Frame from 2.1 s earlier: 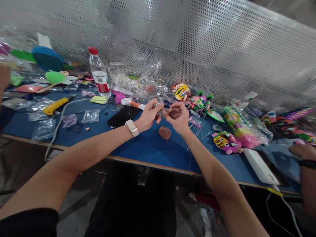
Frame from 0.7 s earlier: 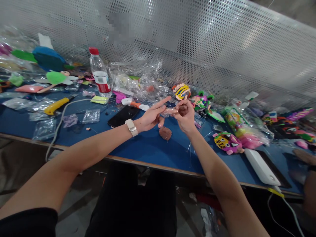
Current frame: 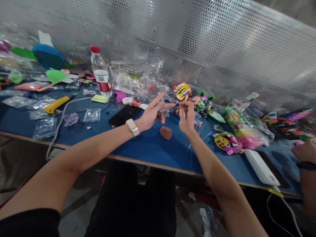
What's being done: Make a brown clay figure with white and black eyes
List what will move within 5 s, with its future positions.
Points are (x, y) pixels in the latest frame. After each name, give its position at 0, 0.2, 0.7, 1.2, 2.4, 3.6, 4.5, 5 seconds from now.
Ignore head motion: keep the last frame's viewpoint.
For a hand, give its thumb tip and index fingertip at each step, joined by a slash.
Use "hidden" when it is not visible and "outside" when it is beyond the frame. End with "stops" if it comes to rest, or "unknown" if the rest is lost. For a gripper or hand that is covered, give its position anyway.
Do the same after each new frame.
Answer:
brown clay piece: (183, 108) (183, 108) (184, 107) hidden (151, 90) (167, 116) (168, 113) (166, 112)
small clear plastic bag: (169, 110) (169, 110) (170, 110) (170, 110) (174, 151) hidden hidden hidden
left hand: (165, 102)/(164, 92) (166, 103)/(165, 92) (167, 103)/(166, 92) (160, 95)/(167, 91) (153, 91)/(155, 98) (168, 120)/(173, 114) (166, 117)/(171, 109) (167, 114)/(169, 109)
right hand: (180, 108)/(179, 105) (178, 109)/(178, 105) (180, 107)/(179, 105) (182, 106)/(181, 111) (175, 144)/(174, 139) (171, 108)/(166, 106) (166, 111)/(166, 107) (167, 111)/(165, 111)

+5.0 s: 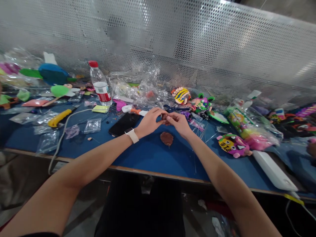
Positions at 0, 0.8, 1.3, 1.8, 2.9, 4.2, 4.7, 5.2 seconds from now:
left hand: (167, 120)/(168, 115) (167, 118)/(167, 117) (167, 117)/(164, 119) (167, 120)/(161, 123) (168, 119)/(166, 123) (168, 116)/(165, 124) (169, 116)/(164, 124) (167, 116)/(163, 123)
right hand: (166, 117)/(164, 116) (167, 116)/(167, 118) (169, 115)/(167, 114) (167, 116)/(166, 116) (169, 114)/(168, 115) (171, 113)/(165, 115) (169, 115)/(167, 115) (173, 111)/(171, 112)

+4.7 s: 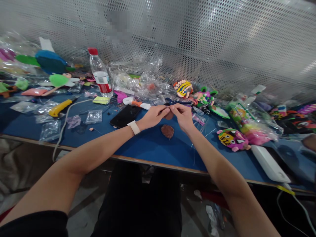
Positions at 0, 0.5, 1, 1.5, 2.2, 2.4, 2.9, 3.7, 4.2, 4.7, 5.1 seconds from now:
brown clay piece: (169, 114) (170, 109) (167, 107) (172, 105) (179, 103) (180, 104) (179, 105) (180, 105) (177, 106) (169, 112) (168, 113)
flat brown clay disc: (167, 131) (167, 131) (167, 131) (167, 131) (167, 131) (167, 138) (166, 135) (166, 120) (166, 116) (162, 112) (163, 114)
left hand: (170, 109)/(164, 116) (169, 109)/(163, 115) (169, 110)/(164, 114) (170, 115)/(167, 116) (170, 130)/(173, 123) (169, 138)/(170, 130) (168, 137)/(169, 134) (171, 115)/(170, 118) (168, 116)/(170, 115) (169, 121)/(169, 114) (170, 121)/(172, 114)
right hand: (171, 107)/(168, 108) (175, 103)/(172, 105) (171, 105)/(171, 106) (175, 103)/(176, 103) (182, 99)/(183, 99) (182, 99)/(182, 100) (176, 102)/(180, 100) (177, 101)/(180, 101) (174, 104)/(176, 102) (168, 109)/(169, 106) (167, 111)/(167, 110)

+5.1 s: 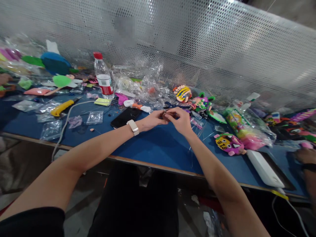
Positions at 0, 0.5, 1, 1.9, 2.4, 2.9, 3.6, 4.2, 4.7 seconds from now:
left hand: (169, 124)/(171, 118) (170, 119)/(171, 117) (170, 118)/(170, 118) (171, 114)/(170, 118) (171, 113)/(170, 119) (168, 109)/(167, 116) (161, 105)/(167, 111) (164, 109)/(165, 112) (166, 110)/(168, 112)

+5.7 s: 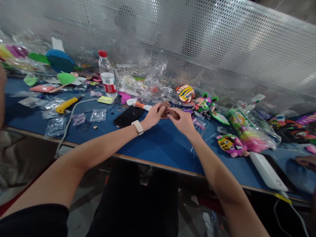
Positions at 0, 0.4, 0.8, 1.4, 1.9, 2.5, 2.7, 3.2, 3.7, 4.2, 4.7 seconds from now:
brown clay piece: (166, 110) (166, 110) (161, 108) (161, 105) (162, 106) (171, 108) stops
flat brown clay disc: (165, 111) (166, 111) (161, 108) (161, 105) (162, 106) (171, 108) stops
small brown clay scrap: hidden hidden (182, 121) (173, 125) (176, 134) stops
left hand: (166, 106)/(165, 109) (166, 107)/(164, 111) (159, 104)/(162, 107) (160, 102)/(159, 106) (162, 103)/(160, 107) (170, 114)/(167, 105) (170, 113)/(169, 104) (171, 114)/(172, 106) (172, 111)/(172, 107) (174, 109)/(173, 108) (175, 110)/(173, 110)
right hand: (168, 115)/(167, 110) (167, 116)/(165, 117) (181, 109)/(181, 117) (165, 127)/(171, 130) (166, 126)/(170, 126) (175, 108)/(178, 108) (174, 108)/(176, 108) (173, 109)/(173, 106) (175, 109)/(174, 107) (174, 111)/(173, 108) (174, 109)/(172, 109)

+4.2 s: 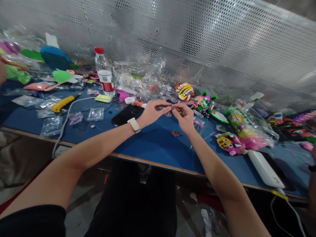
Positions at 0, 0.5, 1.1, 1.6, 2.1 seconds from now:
left hand: (172, 108)/(172, 107) (174, 109)/(171, 108) (172, 106)/(170, 107) (169, 103)/(167, 106) (167, 102)/(165, 105)

